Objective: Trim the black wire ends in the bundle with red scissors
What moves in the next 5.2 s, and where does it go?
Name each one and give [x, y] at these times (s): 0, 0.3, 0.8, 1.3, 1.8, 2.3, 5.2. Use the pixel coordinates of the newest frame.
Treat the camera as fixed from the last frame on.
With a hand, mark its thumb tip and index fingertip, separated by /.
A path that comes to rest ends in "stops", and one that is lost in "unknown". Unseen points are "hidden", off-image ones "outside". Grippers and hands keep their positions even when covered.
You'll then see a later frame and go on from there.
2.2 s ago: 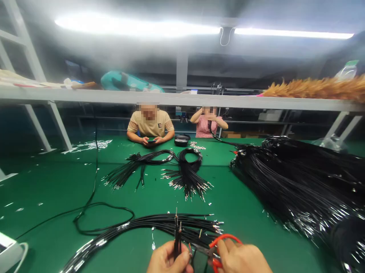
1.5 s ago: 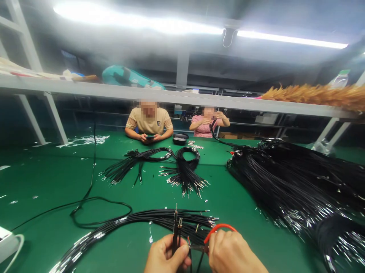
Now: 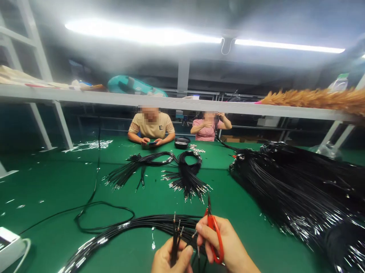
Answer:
red-handled scissors: [213, 231] [207, 237] [207, 239] [207, 237] [205, 263] [205, 261] [208, 246]
bundle of black wires: [176, 249] [177, 249] [173, 245] [171, 241] [170, 243] [170, 244] [180, 245]
right hand: [197, 222]/[198, 234] [192, 227]/[194, 239] [191, 226]/[192, 242] [193, 229]/[195, 246] [190, 270]/outside [197, 269]/[213, 269] [193, 245]/[189, 251]

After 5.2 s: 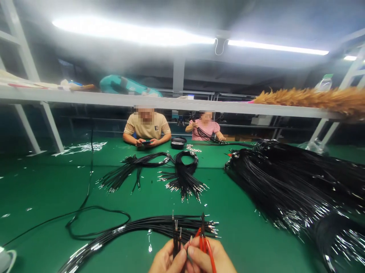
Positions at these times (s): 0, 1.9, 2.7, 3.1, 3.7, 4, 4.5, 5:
red-handled scissors: [205, 244] [214, 258] [210, 261] [212, 256] stops
bundle of black wires: [177, 246] hidden [174, 252] stops
right hand: [189, 245]/[186, 251] [202, 260]/[216, 266] [216, 261]/[223, 265] [220, 255]/[222, 259] [216, 255]/[219, 255] [211, 264]/[223, 261] [211, 263]/[225, 264] [217, 253]/[223, 261]

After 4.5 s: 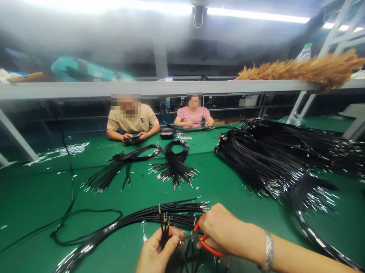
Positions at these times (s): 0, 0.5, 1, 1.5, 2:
red-handled scissors: [201, 235] [200, 233] [207, 223] [188, 213] [188, 218]
left hand: [180, 234]/[179, 235] [180, 234]/[179, 237] [174, 226]/[176, 224] [173, 227]/[175, 230] [168, 228]/[174, 242]
right hand: [201, 239]/[214, 237] [207, 230]/[212, 236] [200, 222]/[209, 229] [174, 212]/[177, 220] [173, 215]/[175, 225]

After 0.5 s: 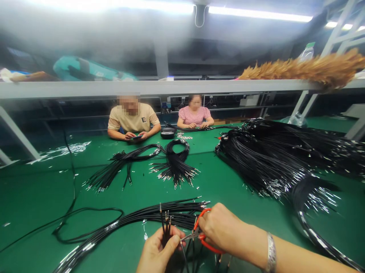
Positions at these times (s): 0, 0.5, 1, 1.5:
red-handled scissors: [201, 233] [208, 223] [189, 213] [190, 218]
left hand: [181, 234]/[180, 236] [175, 226]/[177, 224] [175, 226]/[176, 229] [169, 227]/[175, 241]
right hand: [208, 229]/[213, 235] [201, 222]/[210, 228] [176, 211]/[178, 219] [174, 214]/[176, 224]

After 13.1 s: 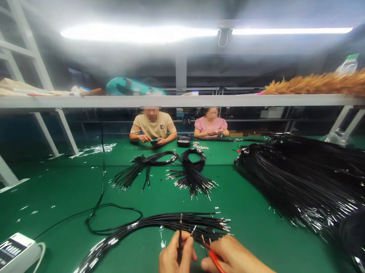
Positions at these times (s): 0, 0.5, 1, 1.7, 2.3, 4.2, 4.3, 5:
red-handled scissors: [214, 257] [223, 254] [216, 254] [223, 251] [216, 245] [225, 251] [226, 255] [220, 245]
bundle of black wires: [180, 249] [176, 244] [179, 248] [183, 252] [187, 246] [185, 247] [185, 247] [189, 248]
left hand: [196, 237]/[195, 245] [189, 235]/[192, 249] unknown
right hand: [207, 265]/[218, 272] [224, 252]/[230, 262] [219, 261]/[231, 267] [210, 238]/[214, 268] [197, 242]/[196, 248] [215, 252]/[228, 259] [221, 263]/[235, 261] [235, 247]/[236, 263]

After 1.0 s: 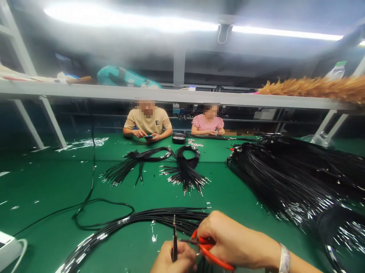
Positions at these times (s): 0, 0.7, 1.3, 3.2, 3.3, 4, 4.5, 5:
red-handled scissors: [205, 247] [213, 244] [206, 239] [214, 244] [215, 247] [210, 239] [209, 237] [231, 236]
bundle of black wires: [170, 242] [174, 246] [178, 240] [176, 241] [176, 241] [179, 242] [179, 242] [197, 256]
right hand: [209, 253]/[220, 259] [201, 232]/[203, 260] [187, 236]/[186, 242] [205, 245]/[217, 251] [210, 255]/[223, 253] [224, 240]/[224, 255] [220, 237]/[223, 249] [237, 232]/[241, 239]

